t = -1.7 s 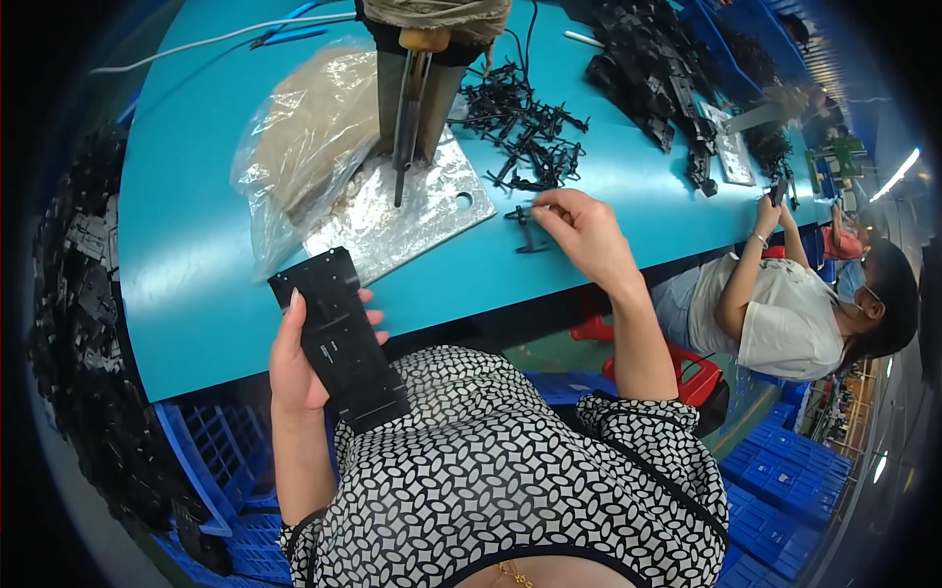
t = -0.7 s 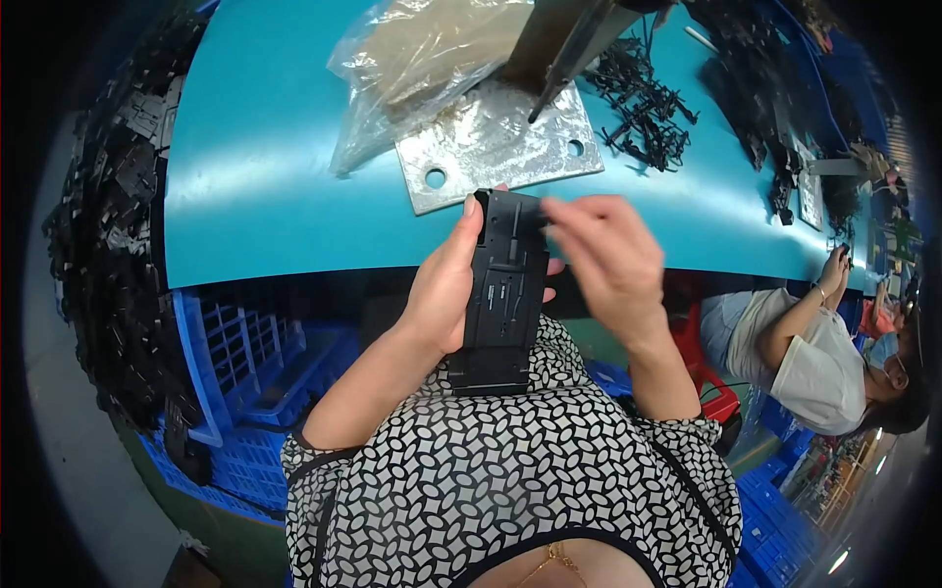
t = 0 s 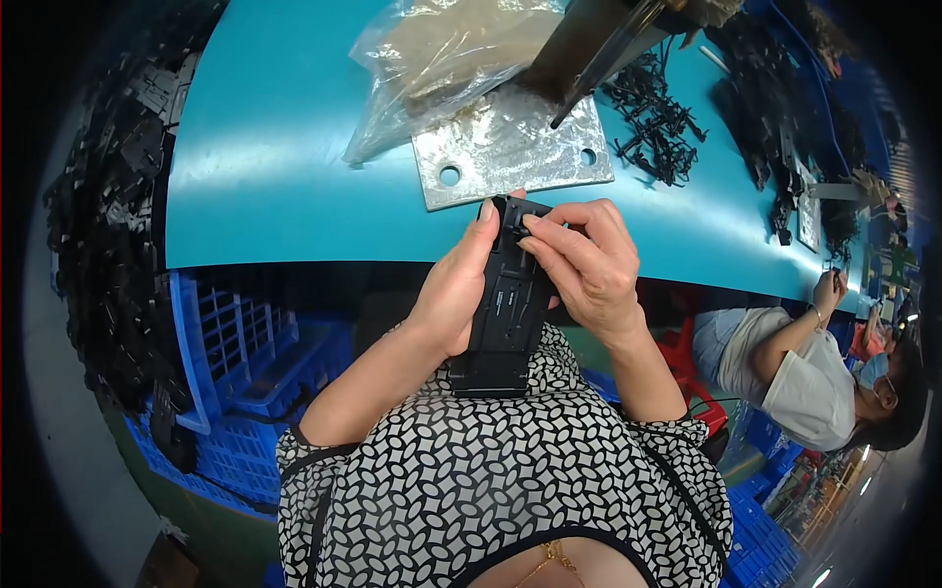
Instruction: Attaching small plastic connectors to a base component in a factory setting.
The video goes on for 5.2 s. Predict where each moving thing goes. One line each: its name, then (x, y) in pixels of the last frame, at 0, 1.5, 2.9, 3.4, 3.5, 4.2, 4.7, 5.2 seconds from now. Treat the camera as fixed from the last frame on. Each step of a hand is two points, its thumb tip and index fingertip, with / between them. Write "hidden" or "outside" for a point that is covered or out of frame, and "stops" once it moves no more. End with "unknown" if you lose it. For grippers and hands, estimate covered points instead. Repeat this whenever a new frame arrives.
black plastic chassis plate: (503, 295) (493, 297) (485, 298) (473, 276) (479, 280) (528, 265) (513, 269) (537, 252)
left hand: (482, 208)/(530, 201) (509, 213)/(525, 221) (498, 216)/(504, 215) (451, 219)/(472, 163) (462, 218)/(480, 165) (468, 175)/(489, 193) (479, 162)/(494, 189) (508, 140)/(525, 166)
right hand: (536, 246)/(539, 226) (552, 248)/(542, 221) (533, 250)/(531, 226) (467, 264)/(494, 201) (478, 253)/(499, 200) (579, 208)/(532, 198) (579, 191)/(550, 192) (611, 184)/(583, 191)

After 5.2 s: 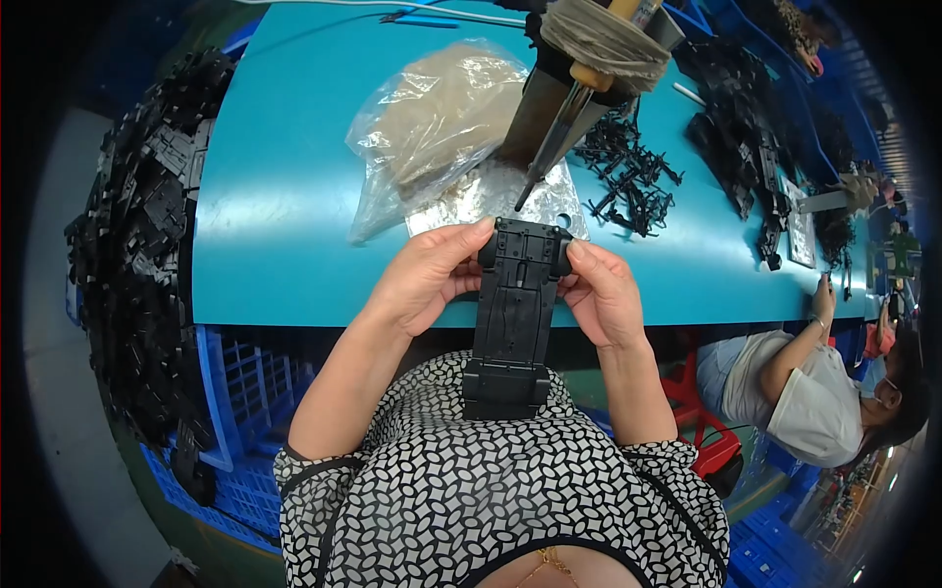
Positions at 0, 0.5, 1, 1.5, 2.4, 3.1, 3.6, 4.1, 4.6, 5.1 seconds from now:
black plastic chassis plate: (515, 316) (516, 304) (516, 304) (515, 306) (512, 306) (510, 308) (506, 308) (493, 306) (479, 298) (453, 294)
left hand: (483, 220)/(502, 239) (487, 202)/(509, 222) (488, 204)/(511, 219) (490, 198)/(512, 221) (488, 200)/(510, 220) (487, 198)/(510, 221) (488, 207)/(510, 223) (472, 207)/(493, 223) (454, 193)/(481, 210) (446, 182)/(470, 202)
right hand: (578, 248)/(554, 257) (589, 243)/(567, 254) (592, 243)/(566, 247) (594, 245)/(566, 248) (592, 250)/(567, 256) (592, 250)/(564, 252) (591, 252)/(565, 256) (573, 241)/(546, 254) (559, 234)/(533, 232) (550, 234)/(522, 240)

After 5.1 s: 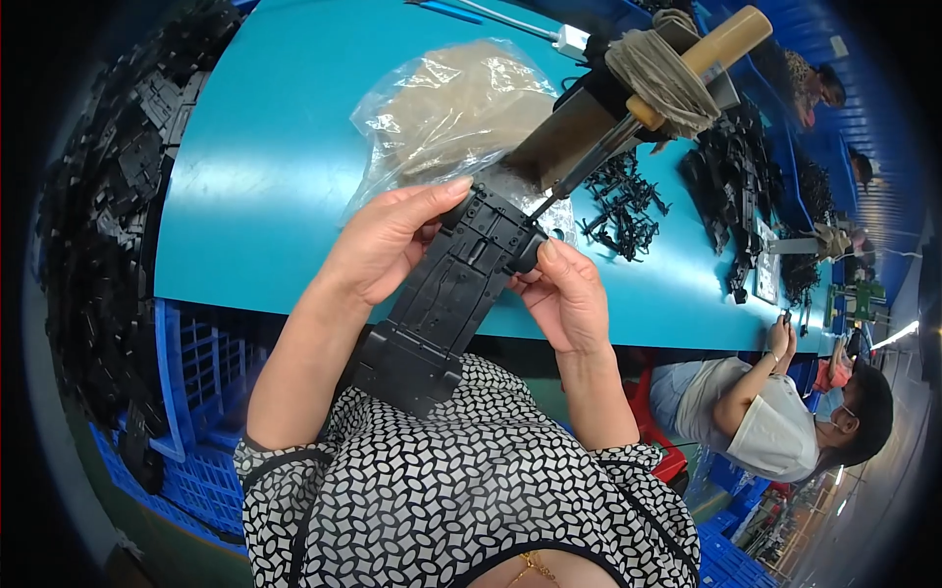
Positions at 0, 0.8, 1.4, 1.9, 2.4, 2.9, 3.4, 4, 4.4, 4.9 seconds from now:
black plastic chassis plate: (447, 297) (443, 294) (441, 291) (444, 289) (443, 289) (444, 288) (474, 297) (505, 291) stops
left hand: (461, 181)/(477, 205) (464, 170)/(477, 198) (465, 168)/(478, 195) (465, 168)/(478, 196) (466, 168)/(479, 194) (467, 167)/(480, 195) (482, 184)/(490, 210) (527, 175)/(530, 208) (532, 175)/(533, 208) (538, 177)/(540, 205)
right hand: (553, 249)/(523, 251) (552, 248)/(523, 247) (553, 247)/(525, 248) (552, 247)/(527, 248) (551, 246)/(526, 244) (553, 246)/(527, 243) (568, 240)/(547, 242) (608, 245)/(585, 245) stops

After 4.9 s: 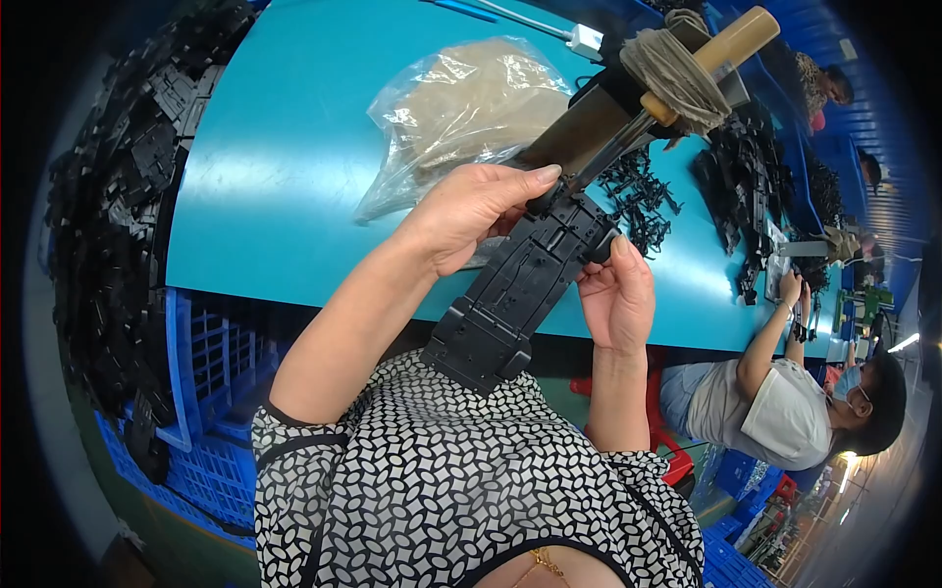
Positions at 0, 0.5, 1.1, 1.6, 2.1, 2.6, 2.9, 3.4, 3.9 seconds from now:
black plastic chassis plate: (521, 282) (518, 282) (504, 276) (476, 260) (480, 250) stops
left hand: (554, 172)/(555, 200) (551, 172)/(553, 199) (534, 169)/(537, 198) (498, 147)/(505, 177) (502, 132)/(510, 161) stops
right hand: (626, 244)/(601, 236) (625, 244)/(601, 237) (606, 238)/(584, 236) (578, 226)/(556, 219) (589, 216)/(560, 210) stops

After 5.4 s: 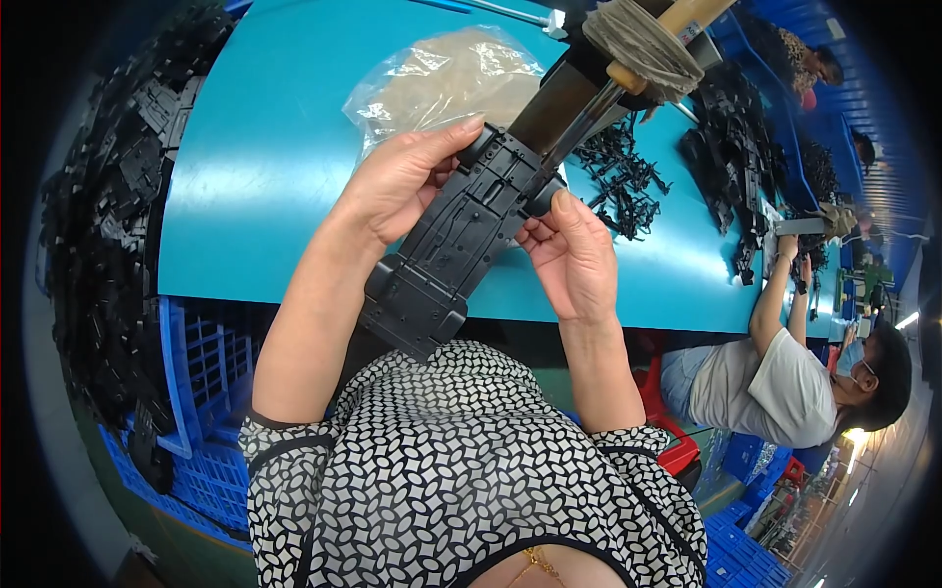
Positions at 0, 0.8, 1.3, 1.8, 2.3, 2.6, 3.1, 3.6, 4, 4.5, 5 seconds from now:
black plastic chassis plate: (458, 240) (459, 240) (460, 238) (456, 246) (462, 282) (576, 311) hidden hidden hidden hidden hidden
black plastic chassis plate: hidden hidden hidden hidden hidden hidden hidden hidden (98, 346) (170, 290) (405, 340)
left hand: (475, 117)/(484, 148) (478, 117)/(486, 145) (478, 116)/(485, 147) (471, 126)/(484, 154) (445, 196)/(465, 211) (422, 243)/(447, 243) (346, 270)/(372, 258) (142, 319)/(139, 320) (74, 344)/(72, 336) (89, 305)/(94, 300) (345, 245)/(351, 258)
right hand: (571, 198)/(541, 193) (569, 197)/(547, 199) (569, 196)/(545, 195) (564, 205)/(543, 204) (531, 268)/(519, 245) (654, 284)/(634, 263) (771, 228)/(763, 206) (710, 236)/(699, 223) (693, 227)/(680, 215) (614, 263)/(602, 244) (438, 357)/(425, 336)

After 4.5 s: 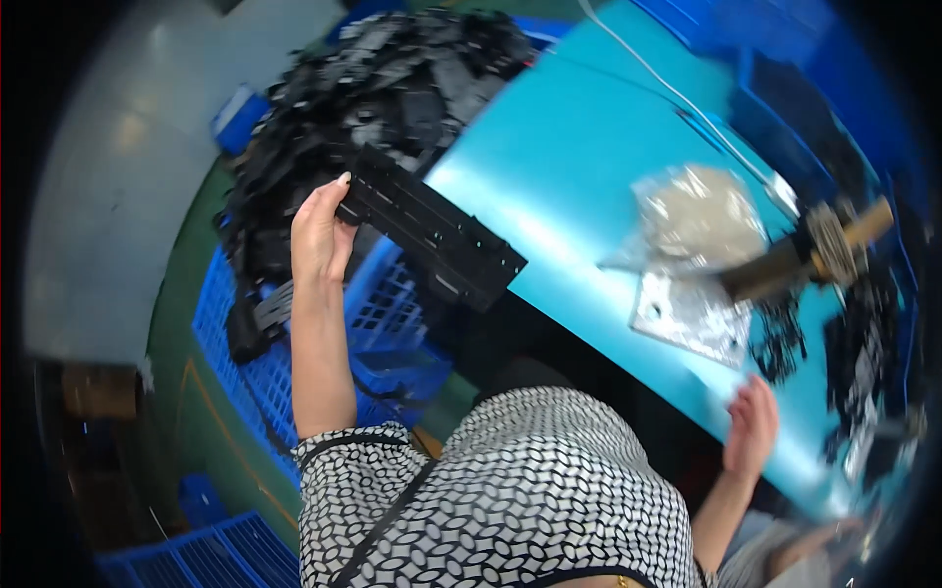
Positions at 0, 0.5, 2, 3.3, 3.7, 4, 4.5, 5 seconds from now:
black plastic chassis plate: (430, 228) (601, 380) (630, 383) (640, 389) (653, 400) (650, 405) stops
small black plastic connector: hidden hidden (769, 368) (740, 389) (701, 385) (685, 368) stops
left hand: (340, 179)/(347, 181) (601, 288)/(596, 299) (635, 320)/(668, 336) (643, 320)/(678, 349) (665, 325)/(696, 344) (665, 334)/(693, 343) (673, 336)/(700, 348) (672, 339)/(699, 353)
right hand: (756, 394)/(752, 377) (615, 405)/(611, 386) (780, 382)/(789, 373) (740, 390)/(750, 383) (703, 401)/(716, 388) (686, 383)/(698, 371) stops

